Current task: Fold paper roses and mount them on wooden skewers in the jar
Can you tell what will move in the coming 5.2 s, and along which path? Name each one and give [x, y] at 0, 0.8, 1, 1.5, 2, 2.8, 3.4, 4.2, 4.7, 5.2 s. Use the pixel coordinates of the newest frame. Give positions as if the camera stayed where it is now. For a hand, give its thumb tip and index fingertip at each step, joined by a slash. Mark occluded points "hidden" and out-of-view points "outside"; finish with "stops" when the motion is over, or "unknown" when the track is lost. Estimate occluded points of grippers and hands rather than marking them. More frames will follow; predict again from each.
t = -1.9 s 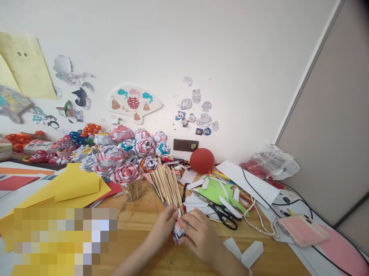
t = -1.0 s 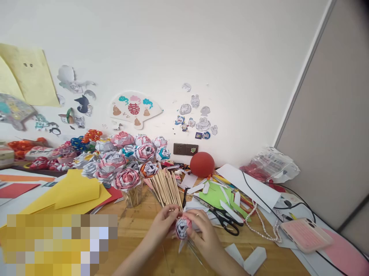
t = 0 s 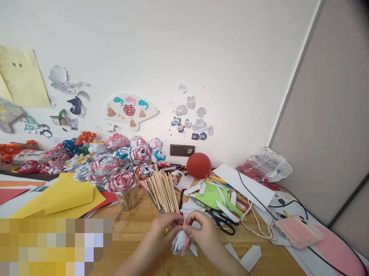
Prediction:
pink and white paper rose: [181, 242] [184, 250] [183, 254] [180, 252] [181, 249] [180, 238] [177, 225] [181, 222] [176, 225] [166, 215]
left hand: [183, 226]/[186, 227] [188, 233]/[180, 234] [188, 237]/[181, 238] [179, 238]/[179, 245] [184, 229]/[179, 229] [180, 216]/[174, 223] [175, 208]/[171, 212] [184, 230]/[185, 210] [187, 231]/[185, 217] [175, 212]/[173, 210]
right hand: [184, 227]/[187, 227] [183, 232]/[186, 232] [181, 237]/[187, 235] [184, 239]/[185, 239] [185, 232]/[181, 237] [186, 234]/[180, 224] [198, 218]/[192, 211] [187, 225]/[185, 207] [184, 225]/[184, 229] [208, 222]/[203, 224]

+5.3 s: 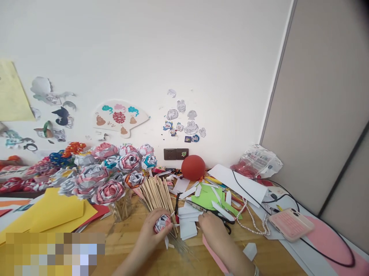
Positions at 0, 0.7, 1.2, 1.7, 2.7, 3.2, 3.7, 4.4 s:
pink and white paper rose: [163, 225] [166, 231] [170, 235] [172, 235] [168, 233] [170, 235] [171, 239] [173, 240]
wooden skewer: hidden [197, 215] [182, 230] [199, 223] [180, 221] [185, 229] [185, 233] hidden
folded pink paper strip: [213, 254] [199, 260] stops
left hand: [172, 223]/[171, 218] [173, 230]/[175, 225] [175, 234]/[178, 222] [176, 234]/[180, 224] [172, 230]/[175, 220] [174, 232]/[177, 223] [174, 234]/[179, 226] [175, 236]/[180, 229]
right hand: [206, 223]/[201, 226] [205, 215]/[201, 218] [182, 232]/[176, 232] [201, 207]/[199, 198] [188, 226]/[180, 220] [186, 229]/[182, 227] [182, 231]/[180, 234] [183, 233]/[178, 232]

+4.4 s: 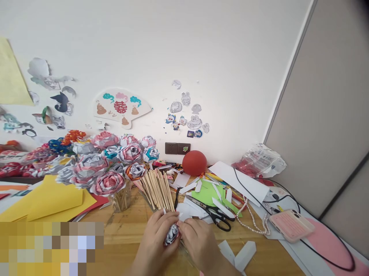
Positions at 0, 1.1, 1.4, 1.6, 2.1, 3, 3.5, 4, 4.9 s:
wooden skewer: hidden hidden [188, 221] [190, 224] [188, 229] hidden hidden [184, 223] hidden
left hand: [174, 230]/[179, 223] [174, 233]/[181, 222] [174, 231]/[180, 219] [174, 229]/[178, 218] [174, 230]/[179, 218] [173, 230]/[180, 218] [174, 230]/[180, 217] [173, 230]/[180, 217] [173, 230]/[179, 215]

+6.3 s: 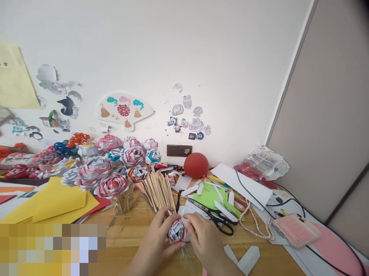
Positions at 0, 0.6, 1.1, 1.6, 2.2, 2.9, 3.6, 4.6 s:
pink and white paper rose: [176, 231] [179, 235] [179, 236] [178, 236] [178, 234] [179, 238] stops
left hand: [181, 240]/[181, 219] [181, 243]/[183, 224] [182, 245]/[183, 224] [182, 244]/[183, 225] [179, 243]/[180, 221] [182, 245]/[183, 225] stops
right hand: [189, 222]/[183, 221] [186, 226]/[184, 224] [185, 226]/[185, 215] [188, 229]/[183, 212] [189, 225]/[184, 227] [188, 229]/[182, 231] [187, 228]/[183, 231] [182, 228]/[185, 233]

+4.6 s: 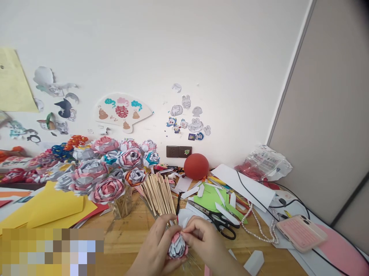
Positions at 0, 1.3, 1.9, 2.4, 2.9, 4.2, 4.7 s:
pink and white paper rose: [177, 245] [177, 242] [176, 240] [180, 227] [178, 228] [181, 236] [182, 237]
wooden skewer: hidden hidden [196, 225] [202, 221] [202, 221] [190, 228] [191, 232]
left hand: [182, 250]/[182, 231] [179, 245]/[180, 228] [182, 248]/[181, 227] [177, 236]/[181, 216] [181, 236]/[180, 215] [183, 244]/[183, 222] [184, 245]/[185, 222]
right hand: [182, 233]/[185, 238] [187, 232]/[185, 237] [194, 223]/[186, 220] [192, 218]/[193, 228] [191, 217]/[191, 226] [188, 231]/[186, 230] [188, 231]/[183, 231]

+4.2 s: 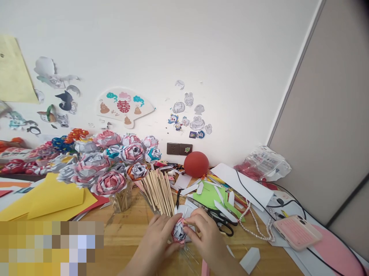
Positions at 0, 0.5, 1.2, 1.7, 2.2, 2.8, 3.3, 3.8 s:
wooden skewer: [189, 224] [190, 227] [192, 228] [194, 229] hidden hidden [196, 245] [195, 243]

